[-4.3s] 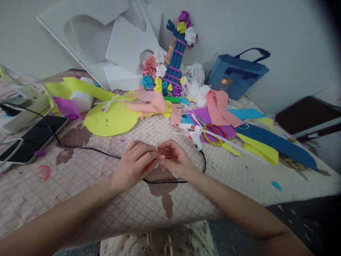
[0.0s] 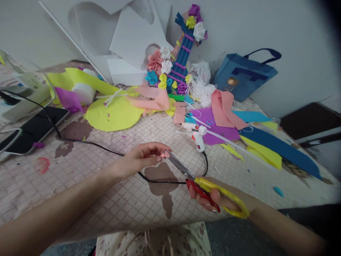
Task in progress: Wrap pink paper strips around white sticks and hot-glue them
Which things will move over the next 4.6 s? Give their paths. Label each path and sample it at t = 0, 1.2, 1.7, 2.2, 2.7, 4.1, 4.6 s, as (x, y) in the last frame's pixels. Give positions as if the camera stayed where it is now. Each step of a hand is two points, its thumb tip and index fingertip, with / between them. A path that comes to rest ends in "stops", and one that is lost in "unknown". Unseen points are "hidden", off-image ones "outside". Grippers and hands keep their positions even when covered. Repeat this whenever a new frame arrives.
pink paper-wrapped stick: (164, 156) (151, 144) (156, 151) (156, 154) (156, 156) (158, 148) (158, 146)
red and yellow scissors: (195, 181) (192, 161) (196, 170) (194, 163) (191, 160) (195, 161) (192, 178)
left hand: (163, 159)/(171, 152) (155, 144)/(156, 138) (160, 148)/(164, 141) (160, 152)/(165, 144) (162, 154)/(165, 148) (162, 151)/(164, 144) (161, 149)/(163, 145)
right hand: (216, 193)/(193, 198) (199, 169)/(197, 160) (197, 188)/(197, 179) (194, 171)/(198, 159) (192, 169)/(197, 158) (193, 171)/(198, 158) (203, 191)/(191, 193)

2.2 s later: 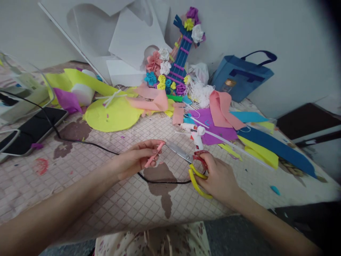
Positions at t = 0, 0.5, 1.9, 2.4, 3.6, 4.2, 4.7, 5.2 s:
pink paper-wrapped stick: (155, 154) (155, 156) (156, 149) (157, 146) (157, 146) (156, 146) (155, 145) (155, 151)
red and yellow scissors: (193, 163) (190, 160) (193, 161) (190, 178) (188, 172) (188, 173) (210, 171) hidden
right hand: (193, 171)/(197, 159) (191, 169)/(195, 158) (192, 171)/(196, 158) (201, 190)/(189, 192) (199, 185)/(189, 187) (194, 188)/(189, 188) (211, 180)/(213, 169) unknown

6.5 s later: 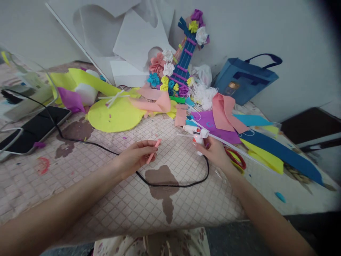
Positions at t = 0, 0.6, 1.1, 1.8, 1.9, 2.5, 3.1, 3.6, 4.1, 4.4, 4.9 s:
pink paper-wrapped stick: (153, 151) (153, 151) (154, 151) (155, 151) (155, 151) (156, 153) (158, 156) (160, 158) (158, 159) (160, 157) (163, 159)
white hot glue gun: (199, 134) (193, 149) (189, 152) (189, 152) (190, 152) (188, 128) stops
left hand: (158, 149)/(158, 147) (159, 148)/(159, 146) (160, 149)/(160, 147) (161, 149)/(160, 147) (160, 149)/(160, 147) (162, 152)/(161, 149) (164, 155)/(164, 151) (166, 157)/(166, 154) (164, 157)/(165, 153) (166, 158)/(166, 154) (169, 162)/(168, 160)
right hand: (195, 144)/(199, 142) (189, 158)/(188, 158) (187, 160)/(189, 162) (187, 161)/(190, 162) (187, 161)/(190, 162) (185, 136)/(185, 137) (193, 139)/(194, 142) (176, 156)/(165, 146) (173, 158)/(162, 147) (174, 152)/(169, 142) (168, 154)/(164, 147)

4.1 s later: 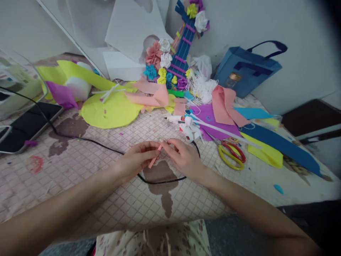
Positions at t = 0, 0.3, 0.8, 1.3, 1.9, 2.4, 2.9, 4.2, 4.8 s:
pink paper-wrapped stick: (156, 155) (158, 153) (161, 154) (161, 155) (153, 149) (151, 147) (147, 140) stops
white hot glue gun: (184, 124) (184, 124) (184, 124) (184, 124) (184, 125) (183, 124) (184, 142) (179, 146) (179, 146)
left hand: (162, 152)/(163, 149) (164, 154)/(164, 149) (168, 157)/(166, 156) (168, 158)/(167, 156) (159, 147)/(159, 142) (158, 144)/(157, 140) (151, 138)/(151, 131) (153, 140)/(153, 132) (154, 140)/(153, 132)
right hand: (171, 153)/(160, 142) (173, 147)/(167, 137) (166, 149)/(162, 143) (166, 149)/(163, 141) (185, 141)/(193, 148) (180, 133)/(181, 131) (179, 151)/(181, 151) (175, 153)/(182, 155) (176, 153)/(182, 155)

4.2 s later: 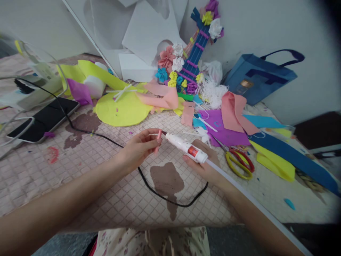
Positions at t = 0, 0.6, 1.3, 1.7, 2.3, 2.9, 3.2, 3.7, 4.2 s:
pink paper-wrapped stick: (158, 141) (158, 142) (161, 144) (164, 153) stops
white hot glue gun: (189, 149) (188, 149) (200, 126) (193, 129) stops
left hand: (163, 141)/(163, 133) (164, 141)/(163, 132) (166, 143)/(165, 136) (172, 153)/(170, 146) (172, 153)/(171, 147) (175, 157)/(174, 150) (174, 155)/(174, 150) stops
right hand: (184, 155)/(191, 158) (184, 156)/(191, 158) (194, 135)/(192, 135) (197, 136)/(192, 132) (202, 137)/(198, 135) (184, 157)/(176, 140) (182, 160)/(172, 145) (202, 150)/(204, 155) (208, 141)/(204, 139)

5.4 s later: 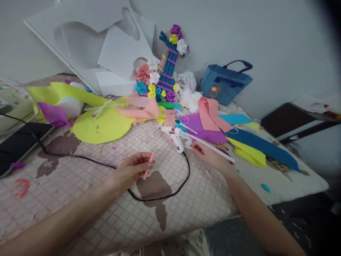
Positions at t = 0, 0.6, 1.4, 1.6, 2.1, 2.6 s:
short white stick: (189, 148) (179, 160) (158, 153) stops
right hand: (195, 149)/(192, 149) (190, 164)/(188, 165) (195, 144)/(193, 145) (191, 132)/(190, 132) (192, 134)/(193, 135) (189, 133)/(190, 134)

